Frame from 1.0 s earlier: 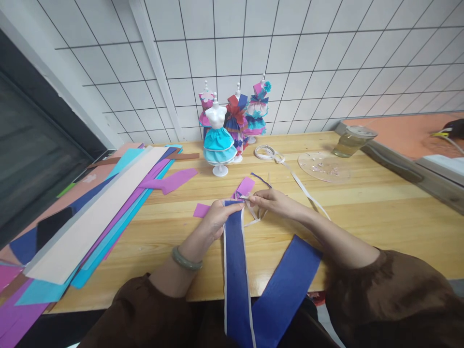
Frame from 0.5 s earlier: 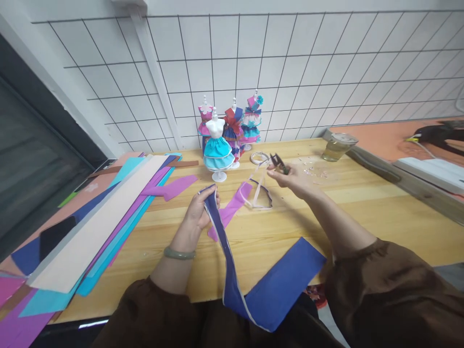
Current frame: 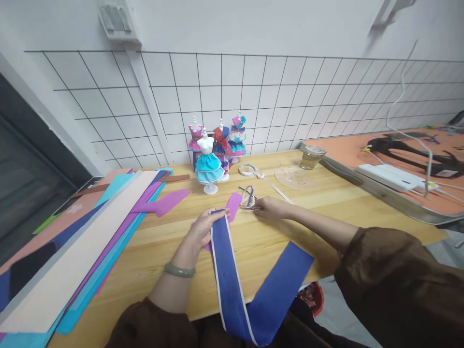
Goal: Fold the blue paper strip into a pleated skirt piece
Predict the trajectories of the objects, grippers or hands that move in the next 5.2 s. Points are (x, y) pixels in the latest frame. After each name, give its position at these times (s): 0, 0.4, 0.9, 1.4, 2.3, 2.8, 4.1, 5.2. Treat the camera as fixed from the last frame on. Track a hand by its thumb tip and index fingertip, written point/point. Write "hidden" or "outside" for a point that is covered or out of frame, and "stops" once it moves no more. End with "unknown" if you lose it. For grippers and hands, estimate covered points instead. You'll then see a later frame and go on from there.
blue paper strip with white-taped edges: (236, 311) (234, 289) (228, 290) (227, 303) (260, 286) (249, 279) (261, 283) (255, 285)
black and yellow thread snips: (250, 207) (283, 139) (270, 189) (274, 195) (318, 256) (287, 187) (273, 212) (274, 204)
bunch of white tape backing strips: (248, 198) (279, 165) (262, 191) (272, 203) (307, 281) (280, 206) (271, 231) (277, 240)
narrow purple paper strip: (232, 207) (204, 194) (202, 195) (193, 214) stops
left hand: (228, 213)/(227, 210) (196, 197)/(192, 197) (204, 198)/(201, 197) (225, 212)/(220, 201) (267, 213)/(268, 212) (270, 217)/(272, 210) (270, 217)/(266, 220) (267, 216)/(267, 216)
right hand: (258, 214)/(258, 213) (284, 149)/(288, 152) (277, 199)/(279, 198) (284, 205)/(287, 207) (337, 300)/(330, 279) (286, 202)/(289, 203) (265, 223)/(267, 217) unknown

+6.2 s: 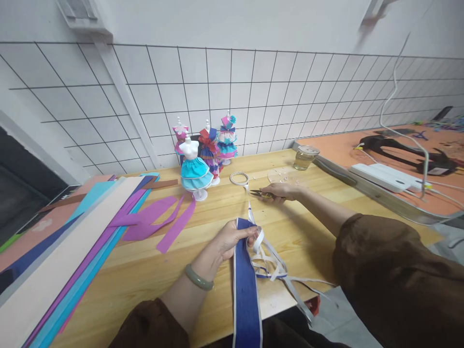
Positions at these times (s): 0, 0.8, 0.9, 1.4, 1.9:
blue paper strip with white-taped edges: (247, 311) (244, 316) (243, 316) (241, 320) (240, 324)
black and yellow thread snips: (264, 194) (255, 195) (256, 194) (253, 202) (262, 189)
bunch of white tape backing strips: (268, 257) (271, 262) (271, 262) (271, 265) (273, 266)
left hand: (260, 229)/(256, 235) (263, 237)/(260, 241) stops
right hand: (259, 191)/(262, 202) (255, 194)/(260, 201) (257, 190)/(260, 201) (254, 223)/(241, 212) (257, 198)/(261, 201)

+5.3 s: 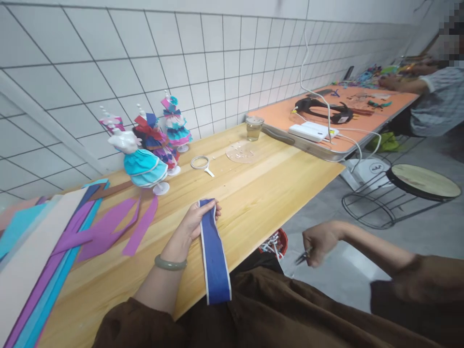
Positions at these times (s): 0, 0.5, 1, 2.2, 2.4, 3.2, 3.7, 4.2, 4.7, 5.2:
blue paper strip with white-taped edges: (218, 276) (222, 266) (221, 256) (229, 247) (229, 246) (209, 248) (212, 243) (215, 250) (215, 250) (204, 273)
black and yellow thread snips: (303, 257) (251, 178) (254, 174) stops
left hand: (216, 203)/(217, 203) (202, 196)/(205, 197) (188, 194)/(190, 192) (183, 191)/(186, 190) (191, 196)/(189, 191) (158, 188)/(163, 187) (154, 190)/(158, 189) (177, 191)/(185, 193) (169, 193)/(166, 185) (201, 201)/(201, 193)
right hand: (315, 265)/(314, 259) (250, 183)/(251, 179) (191, 211)/(200, 216) (195, 214)/(202, 217) (195, 212)/(203, 216) (196, 235)/(201, 232) (198, 217)/(199, 217) (200, 227)/(196, 227) (200, 226)/(198, 223) (201, 194)/(196, 189)

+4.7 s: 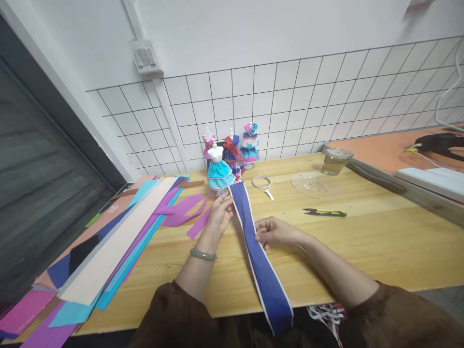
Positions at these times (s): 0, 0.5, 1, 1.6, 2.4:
blue paper strip with white-taped edges: (264, 273) (246, 291) (252, 288) (254, 278) (234, 242)
left hand: (235, 199)/(233, 192) (261, 217)/(261, 210) (266, 224)/(265, 225) (273, 234)/(273, 235) (218, 284)/(222, 282)
right hand: (256, 240)/(252, 237) (262, 210)/(258, 204) (264, 208)/(263, 207) (267, 204)/(269, 209) (292, 186)/(294, 188)

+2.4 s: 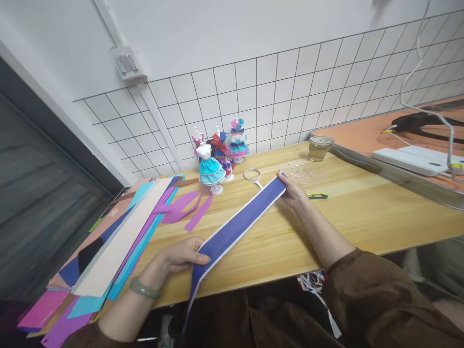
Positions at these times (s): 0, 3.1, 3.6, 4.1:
blue paper strip with white-taped edges: (231, 232) (241, 232) stops

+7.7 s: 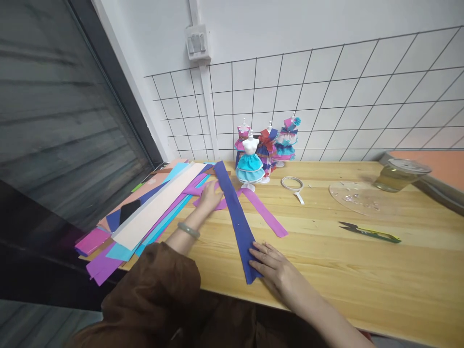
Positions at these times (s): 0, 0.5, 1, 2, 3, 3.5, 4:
left hand: (225, 191)/(223, 180) (249, 232)/(249, 216) (248, 232)/(249, 216) (257, 287)/(255, 270) (247, 275)/(250, 277) (248, 276)/(247, 279) (248, 275)/(246, 280)
right hand: (258, 271)/(248, 265) (263, 271)/(252, 266) (263, 276)/(254, 271) (269, 276)/(261, 271) (269, 278)/(264, 275) (267, 275)/(267, 279) (271, 274)/(269, 279)

